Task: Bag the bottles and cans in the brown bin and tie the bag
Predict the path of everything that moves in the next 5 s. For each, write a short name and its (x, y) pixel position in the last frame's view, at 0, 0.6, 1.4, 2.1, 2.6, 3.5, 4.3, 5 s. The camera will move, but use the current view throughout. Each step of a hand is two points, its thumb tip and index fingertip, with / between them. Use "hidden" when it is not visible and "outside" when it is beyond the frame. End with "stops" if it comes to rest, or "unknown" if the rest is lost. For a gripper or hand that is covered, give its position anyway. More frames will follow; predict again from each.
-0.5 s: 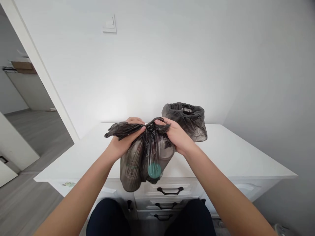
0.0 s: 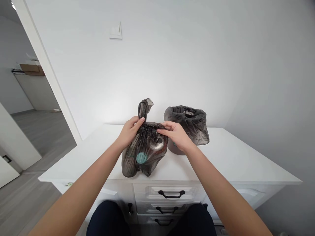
translucent black trash bag: (144, 148) (143, 152) (146, 152) (150, 140) (144, 152) (153, 162) (144, 164) (144, 164)
orange soda can: hidden hidden hidden hidden hidden (152, 155) (132, 127) (77, 149)
clear bottle with teal cap: hidden hidden hidden (128, 141) (132, 146) (137, 153) hidden hidden
left hand: (145, 118)/(141, 126) (143, 123)/(137, 128) (140, 132)/(140, 127) (113, 117)/(114, 115) (117, 128)/(118, 128) (130, 150)/(127, 143) (97, 168)/(100, 163) (99, 176)/(101, 165)
right hand: (156, 131)/(158, 128) (152, 134)/(153, 133) (155, 136)/(155, 140) (189, 138)/(189, 140) (184, 148)/(177, 142) (149, 163)/(152, 149) (137, 127)/(136, 125) (73, 156)/(82, 148)

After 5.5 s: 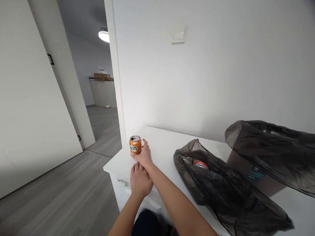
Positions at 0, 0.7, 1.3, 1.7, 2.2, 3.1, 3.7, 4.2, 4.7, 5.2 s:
clear bottle with teal cap: hidden (185, 159) (229, 154) (181, 121) (143, 130) (145, 128) stops
orange soda can: (201, 167) (201, 167) (201, 167) (201, 167) (201, 167) (198, 168) (197, 164) (221, 157) (184, 145) (158, 137)
left hand: (151, 172)/(151, 162) (151, 164)/(150, 157) (151, 164)/(150, 158) (151, 166)/(151, 159) (150, 170)/(150, 163) (151, 165)/(151, 159) (151, 165)/(151, 159) (151, 165)/(151, 159) (150, 167)/(150, 160) (150, 169)/(150, 161)
right hand: (132, 156)/(144, 139) (190, 163)/(188, 159) (232, 164)/(220, 156) (183, 133)/(184, 120) (140, 138)/(145, 130) (203, 167)/(194, 165) (194, 165)/(198, 155) (217, 159)/(217, 150) unknown

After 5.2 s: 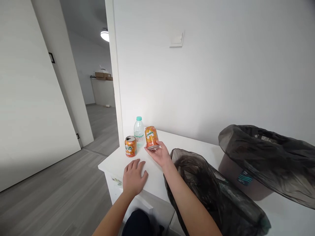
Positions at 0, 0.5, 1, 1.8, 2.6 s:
translucent black trash bag: (209, 193) (209, 193) (209, 193) (208, 195) (223, 201)
orange soda can: (152, 138) (145, 145) (149, 141) stops
left hand: (143, 170)/(144, 162) (144, 171)/(145, 164) (146, 168)/(146, 160) (146, 165)/(145, 158) (194, 163)/(193, 154)
right hand: (155, 140)/(153, 140) (143, 154)/(149, 146) (170, 173)/(168, 167) (224, 182)/(221, 177) (231, 196)/(227, 177)

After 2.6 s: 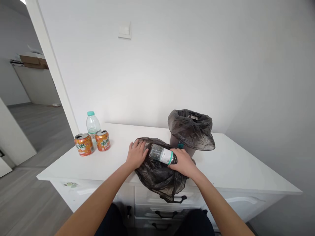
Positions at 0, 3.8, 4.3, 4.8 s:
translucent black trash bag: (160, 170) (155, 154) (164, 129) (158, 126)
clear bottle with teal cap: (164, 155) (78, 145) stops
left hand: (147, 150)/(148, 143) (123, 136)/(127, 133) (119, 105)/(115, 104) unknown

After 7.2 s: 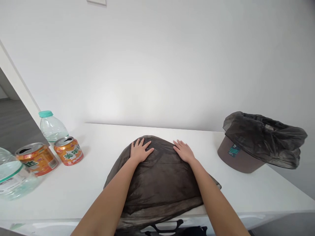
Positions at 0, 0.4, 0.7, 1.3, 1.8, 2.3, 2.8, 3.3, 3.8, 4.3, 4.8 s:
translucent black trash bag: (160, 180) (159, 180) (157, 182) (155, 182) (156, 179) (146, 184) (135, 181) (126, 192) (120, 193) (124, 194) (121, 189)
left hand: (154, 148)/(150, 141) (154, 148)/(150, 141) (153, 149)/(149, 142) (132, 205)/(136, 184) (128, 217)/(134, 195) (120, 223)/(124, 197) (94, 191)/(107, 178) (99, 194)/(102, 174) (78, 207)/(82, 190) (129, 178)/(133, 163) (145, 170)/(143, 156)
right hand: (172, 146)/(171, 141) (183, 145)/(181, 140) (149, 140)/(146, 136) (147, 140)/(146, 137) (203, 173)/(209, 180) (170, 162)/(171, 166) (99, 197)/(101, 187) (155, 148)/(150, 145) (142, 142)/(139, 140) (146, 146)/(142, 141) (142, 149)/(142, 144)

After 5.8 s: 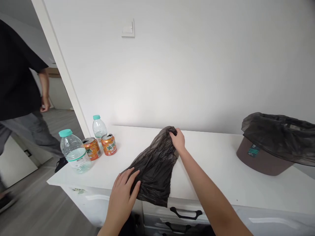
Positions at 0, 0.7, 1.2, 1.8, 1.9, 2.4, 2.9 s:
translucent black trash bag: (155, 169) (149, 181) (150, 188) (153, 184) (153, 184) (152, 173) (153, 183)
left hand: (139, 183)/(141, 173) (153, 165)/(156, 158) (155, 172)/(154, 163) (157, 171)/(155, 162) (155, 167)/(155, 158) (148, 154)/(151, 151) (139, 174)/(147, 172)
right hand: (170, 135)/(169, 134) (156, 164)/(154, 156) (156, 175)/(154, 166) (168, 168)/(169, 168) (169, 164)/(169, 168) (167, 155)/(164, 150) (163, 175)/(158, 175)

